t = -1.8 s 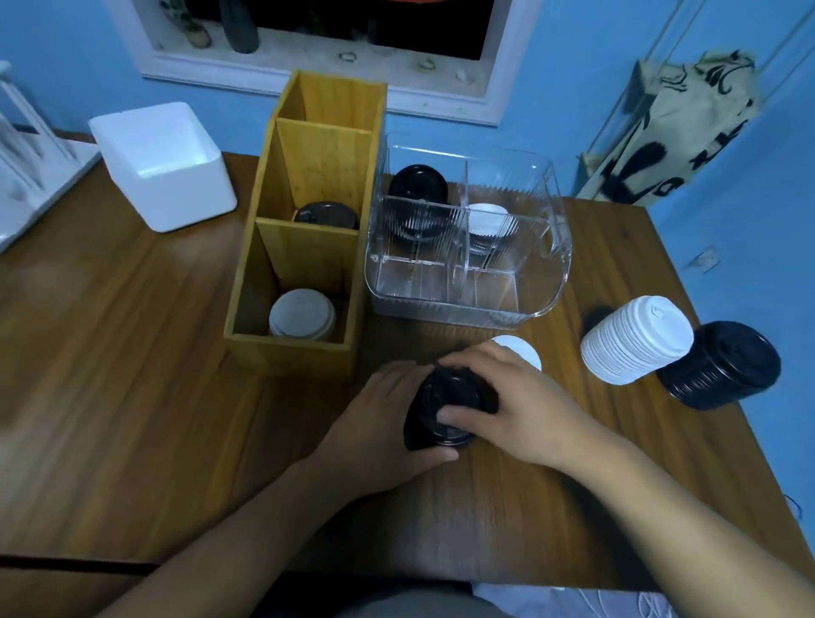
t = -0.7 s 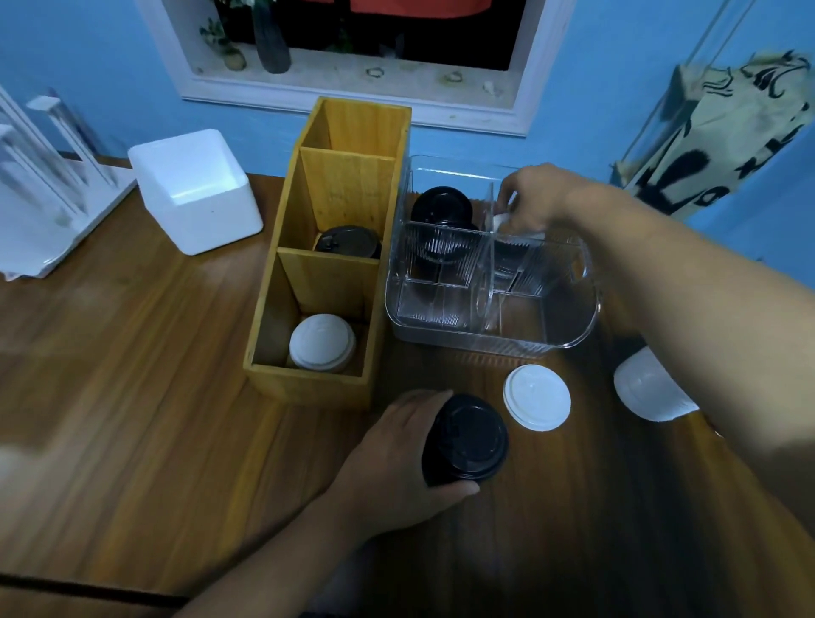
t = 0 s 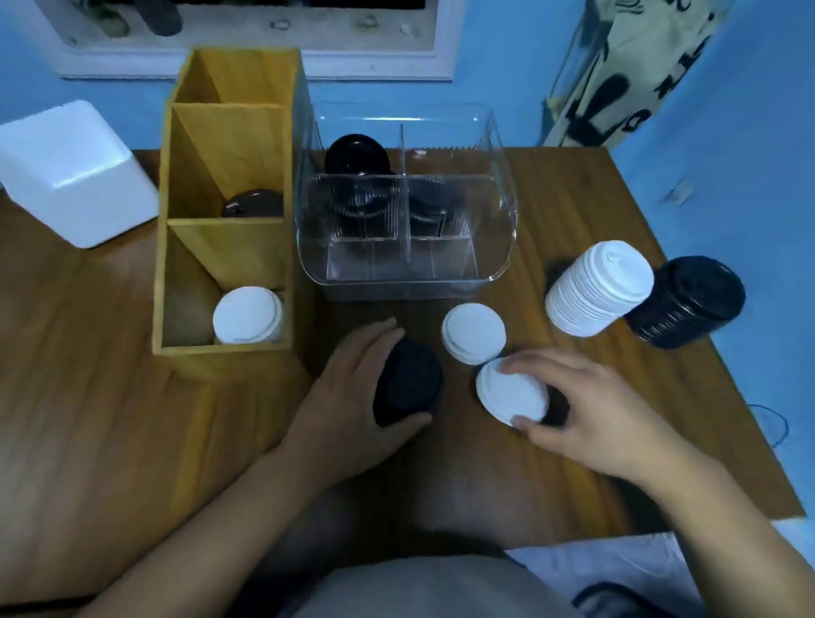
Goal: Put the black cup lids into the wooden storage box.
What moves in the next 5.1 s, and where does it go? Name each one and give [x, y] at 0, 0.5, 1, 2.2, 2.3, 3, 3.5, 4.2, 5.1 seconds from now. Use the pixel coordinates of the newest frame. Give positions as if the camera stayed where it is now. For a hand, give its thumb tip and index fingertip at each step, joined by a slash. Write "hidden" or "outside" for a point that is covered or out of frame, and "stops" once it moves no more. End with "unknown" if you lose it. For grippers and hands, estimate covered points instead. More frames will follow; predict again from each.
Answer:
stack of black cup lids: [407, 381] hidden hidden hidden hidden [399, 379] [403, 359] stops
short stack of white lids: [474, 333] [485, 337] [490, 350] [485, 363] [485, 362] [483, 354] stops
white cup lid: [512, 391] [521, 402] [529, 406] [492, 357] [491, 357] [490, 354] hidden hidden hidden
black cup lid: [357, 161] [357, 161] [357, 161] [357, 161] [357, 161] [357, 161] [357, 161] [358, 119] [463, 423]
left hand: [426, 417]/[399, 329] [493, 365]/[473, 291] [492, 373]/[471, 317] [491, 400]/[471, 340] [491, 399]/[475, 338] [416, 419]/[392, 322] [425, 397]/[390, 315] [419, 398]/[384, 313] [415, 402]/[385, 322]
right hand: [516, 427]/[500, 369] [505, 423]/[521, 356] [515, 439]/[521, 371] [492, 391]/[476, 320] [490, 392]/[476, 317] [472, 346]/[452, 303] [371, 133]/[367, 122] [389, 96]/[385, 88] [525, 450]/[507, 445]

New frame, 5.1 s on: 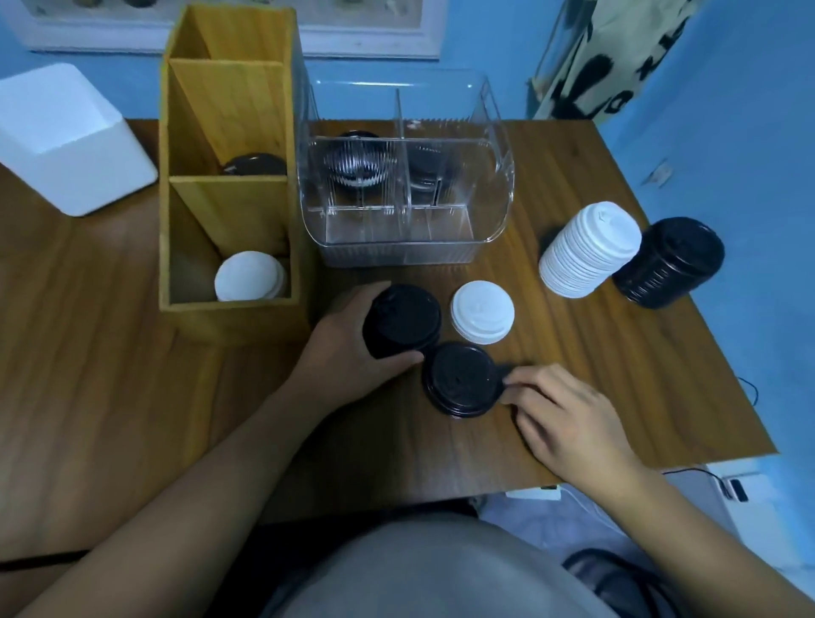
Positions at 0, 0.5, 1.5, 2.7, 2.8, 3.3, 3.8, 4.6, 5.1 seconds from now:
black cup lid: [462, 378] [463, 394] [400, 321] hidden hidden hidden hidden hidden hidden
black cup lid: [358, 158] [358, 158] [358, 158] [359, 165] [359, 166] [331, 108] [456, 356] [453, 395] [463, 402]
left hand: [418, 357]/[386, 282] [418, 366]/[384, 283] [419, 367]/[383, 280] [417, 347]/[373, 270] [417, 346]/[373, 269] [416, 347]/[373, 269] [413, 352]/[385, 281] [422, 359]/[381, 289] [428, 361]/[390, 289]
right hand: [523, 398]/[506, 394] [458, 432]/[448, 362] [378, 357]/[385, 286] [339, 187]/[353, 163] [350, 194]/[356, 170] [341, 108]/[344, 106] [483, 374]/[486, 388] [462, 428]/[441, 365] [455, 441]/[449, 353]

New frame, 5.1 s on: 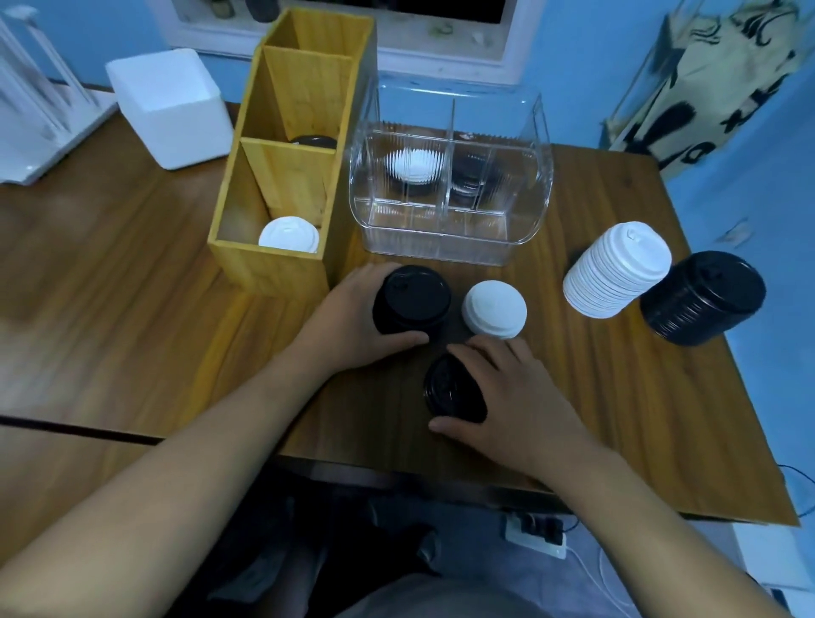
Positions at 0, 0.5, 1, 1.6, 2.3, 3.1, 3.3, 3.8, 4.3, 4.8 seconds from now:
black cup lid: [455, 387] [425, 288] [407, 289] hidden hidden hidden hidden hidden hidden hidden
white cup lid: [415, 166] [415, 166] [415, 166] [415, 166] [410, 163] [401, 138] [410, 115] [445, 275] [460, 380] [460, 380]
black cup lid: hidden hidden hidden hidden hidden [391, 154] [396, 117] [436, 293] [482, 382] [484, 384]
left hand: [428, 340]/[408, 269] [429, 339]/[408, 273] [426, 338]/[408, 264] [425, 325]/[400, 253] [422, 319]/[383, 227] [424, 323]/[388, 239] [424, 322]/[388, 239] [418, 327]/[391, 248] stops
right hand: [435, 415]/[450, 337] [403, 304]/[427, 255] [379, 309]/[400, 260] [397, 216]/[410, 205] [380, 184]/[403, 159] [384, 145]/[405, 144] [399, 126]/[412, 123] [450, 323]/[463, 331] [494, 438]/[492, 457] [486, 414]/[456, 338]

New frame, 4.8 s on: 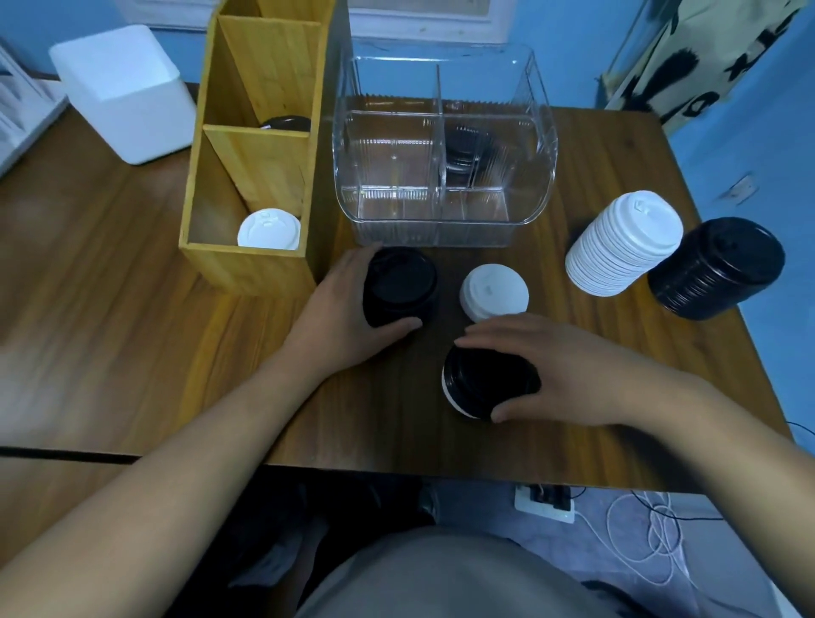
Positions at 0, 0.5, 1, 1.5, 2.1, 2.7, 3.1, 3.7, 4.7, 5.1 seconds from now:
short stack of white lids: [494, 293] [494, 293] [494, 293] [494, 293] [494, 293] [494, 293] [506, 320] [517, 335] [484, 305] [485, 303]
white cup lid: [450, 394] [450, 394] [450, 394] [450, 394] [450, 394] [565, 386] [593, 338] [546, 322] [503, 279] hidden
black cup lid: [486, 378] [412, 269] [392, 271] [393, 276] hidden hidden hidden hidden hidden hidden
left hand: [418, 323]/[382, 242] [421, 324]/[372, 233] [421, 323]/[366, 225] [419, 321]/[387, 246] [408, 321]/[364, 226] [495, 350]/[486, 280] [520, 360]/[502, 272] [518, 366]/[502, 270] [413, 290]/[391, 237] [420, 300]/[377, 229]
right hand: [491, 411]/[454, 332] [385, 286]/[407, 231] [360, 285]/[383, 237] [365, 297]/[388, 240] [491, 386]/[484, 325] [535, 422]/[531, 343] [558, 378]/[559, 296] [521, 353]/[506, 293] [480, 299]/[474, 262] [477, 75]/[476, 79]

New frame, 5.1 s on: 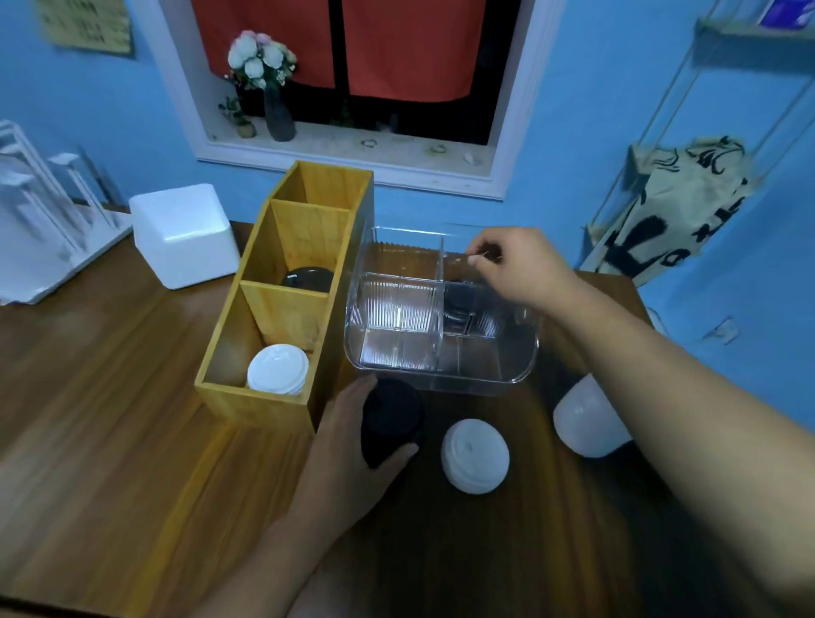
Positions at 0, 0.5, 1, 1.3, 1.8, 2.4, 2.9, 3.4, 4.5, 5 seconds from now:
stack of black cup lids: [391, 420] [394, 420] [393, 420] [393, 420] [393, 430] [377, 437] [375, 447] [372, 450] [387, 448] [396, 444]
small bunch of black lids: [466, 305] [472, 309] [471, 278] [472, 263] [452, 366] [435, 434] [411, 441] [398, 442] [398, 443] [439, 405]
left hand: [410, 450]/[376, 377] [412, 449]/[377, 377] [411, 446]/[378, 378] [412, 447]/[377, 379] [416, 467]/[378, 385] [403, 469]/[377, 398] [405, 487]/[379, 407] [404, 485]/[377, 403] [408, 491]/[375, 392] [406, 492]/[375, 396]
right hand: [471, 259]/[471, 260] [442, 318]/[461, 294] [441, 305]/[459, 287] [445, 280]/[467, 245] [431, 412]/[435, 324] [437, 477]/[424, 388] [421, 476]/[398, 394] [397, 479]/[384, 396] [424, 490]/[402, 379] [439, 452]/[425, 365]

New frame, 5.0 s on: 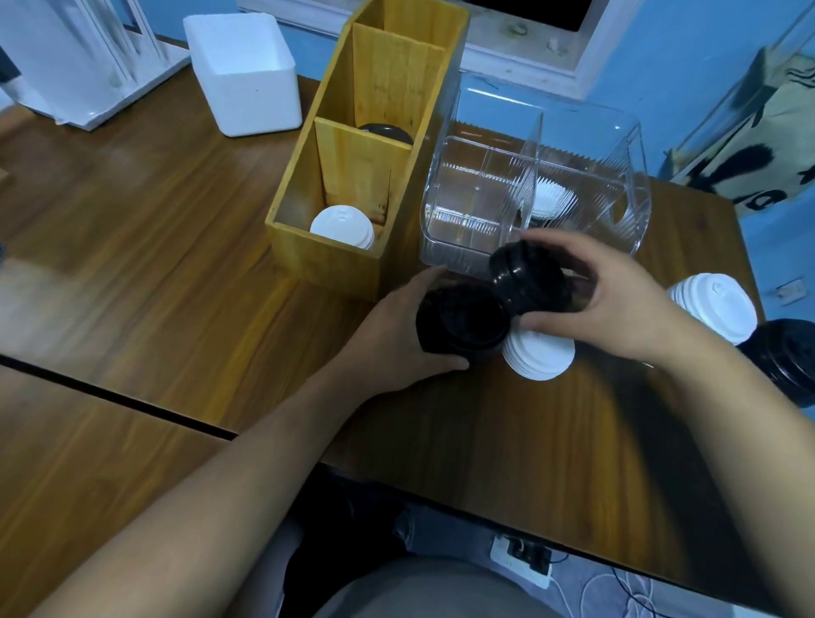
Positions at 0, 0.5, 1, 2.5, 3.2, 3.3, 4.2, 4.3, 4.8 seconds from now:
stack of black cup lids: [461, 321] [443, 326] [448, 328] [469, 280] [482, 292] [483, 292] [530, 326] [538, 323] [538, 323]
short stack of white lids: [539, 352] [539, 352] [539, 352] [539, 352] [539, 352] [539, 352] [539, 352] [539, 352] [567, 384]
small bunch of black lids: [528, 279] [489, 316] [473, 317] [471, 296] [470, 299] [471, 298] hidden hidden hidden
white cup lid: [545, 198] [545, 198] [545, 198] [557, 197] [591, 127] [603, 115] [599, 420] [603, 422] [645, 430]
left hand: [470, 364]/[446, 270] [469, 367]/[452, 273] [467, 366]/[456, 282] [474, 339]/[454, 260] [472, 340]/[451, 262] [474, 339]/[450, 263] [486, 360]/[482, 288] [511, 375]/[518, 311] [570, 411]/[557, 343]
right hand: [520, 325]/[517, 236] [486, 361]/[469, 275] [453, 341]/[449, 278] [530, 212]/[536, 183] [586, 166]/[607, 109] [592, 159]/[613, 99] [574, 462]/[610, 405] [589, 465]/[614, 396] [625, 459]/[635, 398]

